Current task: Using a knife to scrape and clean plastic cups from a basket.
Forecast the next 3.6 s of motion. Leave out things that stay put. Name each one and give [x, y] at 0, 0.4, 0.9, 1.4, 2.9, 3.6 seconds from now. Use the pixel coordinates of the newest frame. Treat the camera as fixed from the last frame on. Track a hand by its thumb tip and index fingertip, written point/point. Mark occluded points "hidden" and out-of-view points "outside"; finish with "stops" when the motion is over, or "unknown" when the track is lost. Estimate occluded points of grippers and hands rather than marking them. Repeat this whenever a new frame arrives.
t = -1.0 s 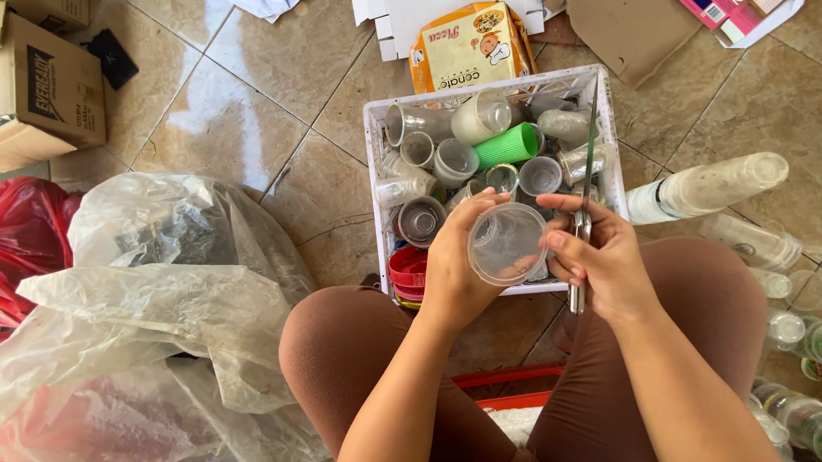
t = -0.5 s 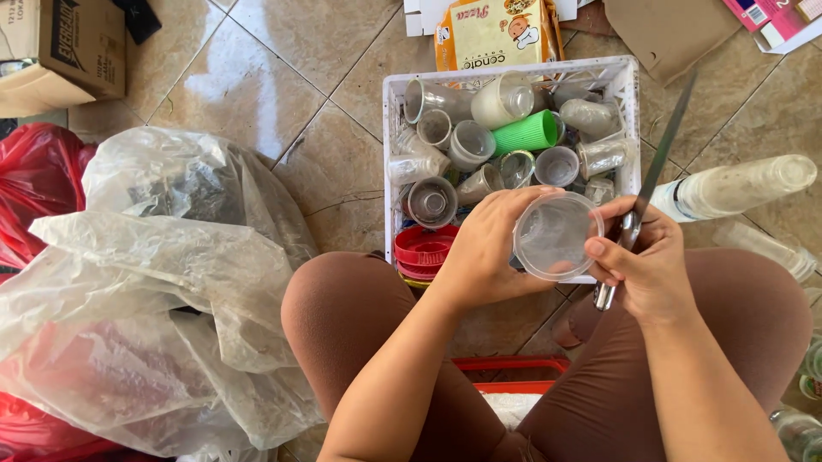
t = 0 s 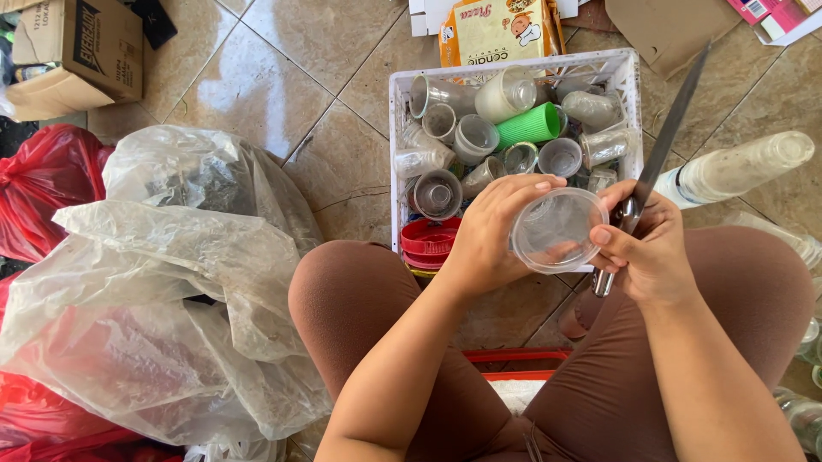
clear plastic cup: [559, 230] [584, 195] [546, 187] [549, 185] [541, 184] [573, 215]
long kitchen knife: [651, 173] [698, 171] [618, 183] [622, 180] [587, 230] hidden
left hand: [573, 245]/[548, 189] [552, 239]/[520, 178] [490, 183]/[553, 210] [509, 189]/[553, 205] [552, 255]/[503, 169] [571, 279]/[550, 188]
right hand: [592, 230]/[604, 214] [624, 215]/[639, 204] [571, 221]/[587, 221] [572, 220]/[590, 218] [587, 207]/[566, 219] [623, 185]/[581, 207]

